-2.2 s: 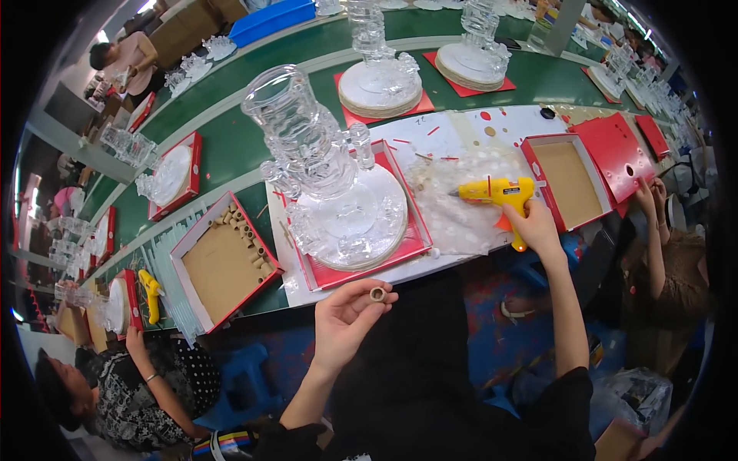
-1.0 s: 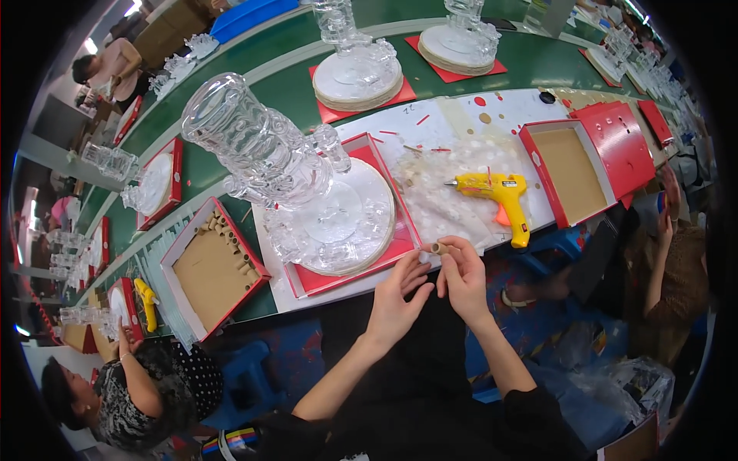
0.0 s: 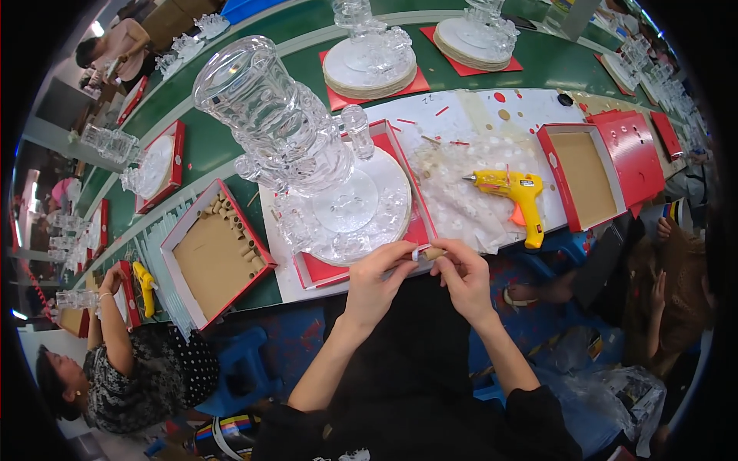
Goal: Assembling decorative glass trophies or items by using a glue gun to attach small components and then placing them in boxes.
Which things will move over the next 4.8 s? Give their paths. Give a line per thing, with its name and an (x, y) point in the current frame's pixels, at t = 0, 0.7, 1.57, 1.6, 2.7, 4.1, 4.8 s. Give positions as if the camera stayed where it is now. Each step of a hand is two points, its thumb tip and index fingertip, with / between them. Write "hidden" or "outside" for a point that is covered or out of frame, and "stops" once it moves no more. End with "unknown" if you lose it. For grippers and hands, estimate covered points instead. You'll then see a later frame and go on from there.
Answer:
yellow hot glue gun: (515, 189) (515, 189) (515, 189) (515, 189) (514, 187) (505, 271) (507, 267)
small cardboard tube: (430, 254) (428, 253) (426, 253) (427, 254) (424, 246) stops
left hand: (411, 263)/(410, 245) (413, 265)/(414, 245) (415, 263)/(414, 247) (414, 263)/(413, 247) (411, 255)/(412, 239) (409, 248)/(407, 234) (410, 248)/(410, 234)
right hand: (439, 260)/(433, 243) (436, 261)/(431, 243) (436, 260)/(430, 244) (436, 260)/(430, 244) (522, 219)/(539, 202) (494, 297)/(489, 281) (495, 293)/(493, 278)

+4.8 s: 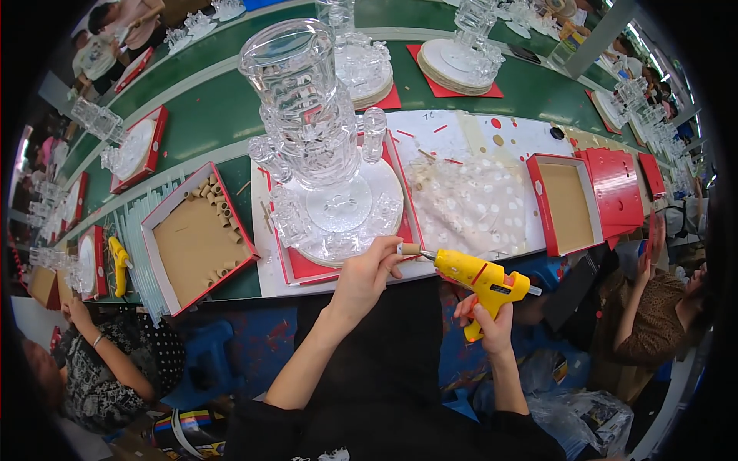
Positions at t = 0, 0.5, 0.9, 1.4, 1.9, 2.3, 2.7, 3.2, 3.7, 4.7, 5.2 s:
yellow hot glue gun: (487, 282) (486, 277) (486, 274) (484, 274) (484, 278) (485, 278) (487, 279) (484, 277) (480, 280) (502, 201) (499, 202)
right hand: (474, 306)/(473, 291) (474, 302)/(472, 288) (474, 300)/(473, 286) (473, 302)/(470, 289) (472, 305)/(471, 289) (473, 305)/(471, 288) (473, 305)/(471, 290) (470, 304)/(469, 289) (465, 305)/(467, 289) (485, 217)/(486, 214) (483, 219)/(485, 215)

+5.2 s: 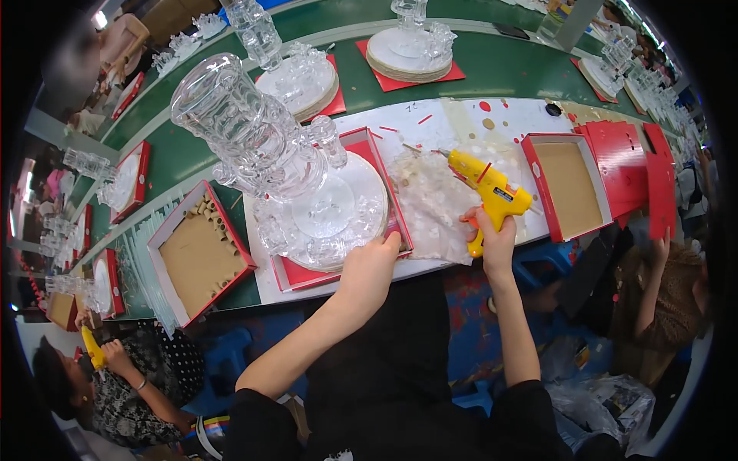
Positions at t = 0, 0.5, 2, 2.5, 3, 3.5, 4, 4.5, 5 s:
yellow hot glue gun: (494, 190) (496, 191) (499, 189) (497, 185) (497, 186) (503, 189) (503, 194) (503, 207) (552, 336)
clear glass ornament in red box: (302, 187) (302, 187) (302, 187) (222, 141) (155, 128) (167, 130) (180, 131) (167, 130) (167, 130)
left hand: (386, 255)/(388, 248) (388, 254)/(390, 247) (277, 100)/(146, 57) outside (129, 66)/(123, 55) (121, 90)/(118, 84) (148, 104)/(128, 91) (283, 193)/(298, 180) (544, 239)/(564, 219)
right hand: (479, 210)/(481, 205) (481, 209)/(483, 205) (484, 207)/(486, 201) (483, 203)/(486, 196) (485, 199)/(488, 196) (488, 203)/(492, 200) (487, 208)/(492, 205) (488, 225)/(493, 207) (547, 365)/(534, 345)

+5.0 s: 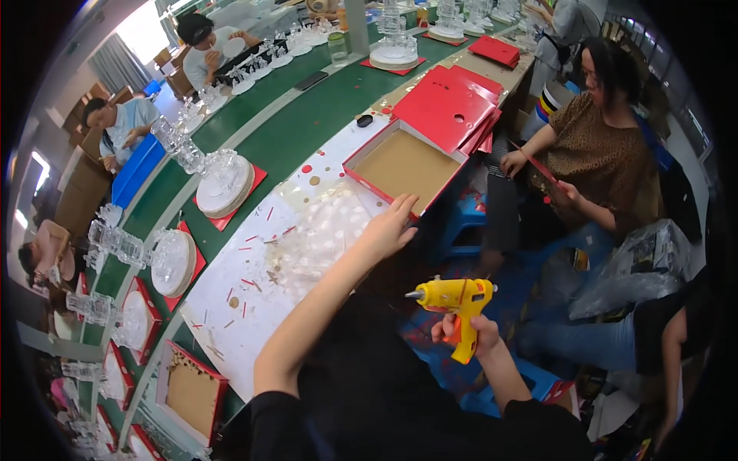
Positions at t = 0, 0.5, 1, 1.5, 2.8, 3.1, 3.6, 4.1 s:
yellow hot glue gun: (461, 300) (451, 299) (377, 277) (352, 269) (279, 261) (286, 243) (311, 214) (313, 214)
empty red cardboard box tray: (404, 167) (332, 210) (270, 282) (290, 274) (293, 281) stops
left hand: (413, 229)/(417, 200) (317, 275)/(314, 261) (258, 339)/(250, 329) (246, 287)/(224, 272) (234, 288)/(221, 273) stops
right hand: (476, 324)/(449, 318) (452, 331)/(429, 314) (375, 305)/(361, 292) (344, 299)/(339, 285) (284, 283)/(286, 281) (288, 268)/(286, 258) (312, 233)/(317, 235) (312, 234)/(317, 233)

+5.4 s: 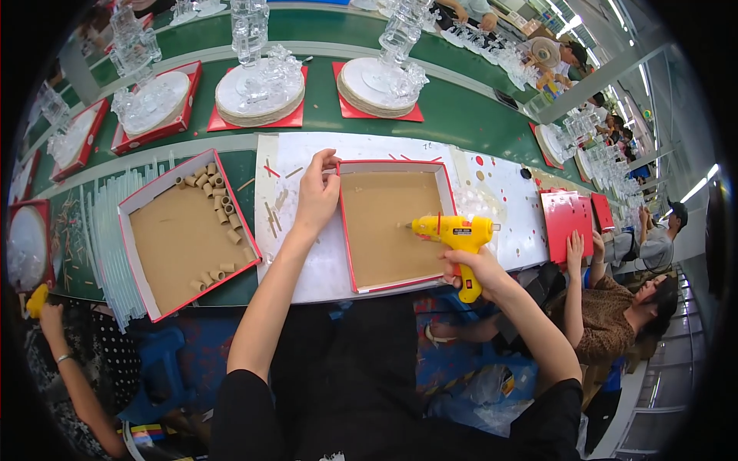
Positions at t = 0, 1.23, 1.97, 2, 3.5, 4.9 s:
yellow hot glue gun: (459, 234) (436, 272) (490, 261) (490, 261) (512, 219) (492, 216)
clear glass ornament on white base and red card: (384, 71) (384, 71) (384, 71) (384, 71) (384, 71) (392, 47)
left hand: (334, 174)/(334, 152) (334, 172)/(338, 153) (336, 167)/(337, 153) (336, 167)/(337, 153) (342, 172)/(337, 151) (361, 11)/outside
right hand: (447, 255)/(443, 254) (430, 300)/(424, 298) (482, 286)/(476, 281) (482, 286)/(476, 281) (513, 229)/(502, 229) (489, 228)/(485, 238)

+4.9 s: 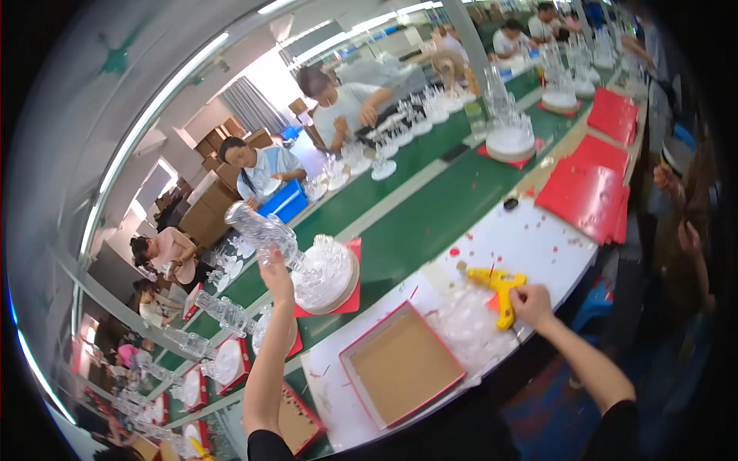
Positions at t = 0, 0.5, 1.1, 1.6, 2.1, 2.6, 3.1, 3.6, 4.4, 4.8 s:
empty red cardboard box tray: (401, 365) (401, 365) (401, 365) (401, 365) (401, 365) (401, 365) (401, 365) (401, 365) (401, 365) (418, 349)
clear glass ornament on white base and red card: (307, 265) (356, 354) (376, 351) (379, 347) (384, 341) (397, 333) (406, 333) (414, 329) (403, 334) (404, 329)
left hand: (283, 248)/(272, 242) (289, 358)/(294, 333) (322, 356)/(327, 335) (330, 349)/(336, 337) (340, 343)/(348, 331) (387, 338)/(390, 323) (394, 356)/(392, 331) (398, 354)/(403, 329) (374, 387)/(376, 377) (412, 418)/(407, 402)
right hand: (515, 292)/(521, 300) (516, 288)/(522, 297) (518, 287)/(523, 296) (519, 290)/(524, 300) (518, 284)/(525, 291) (480, 279)/(488, 282) (403, 316)/(402, 308) (411, 318)/(408, 308) (446, 327)/(450, 321) (468, 369)/(468, 360)

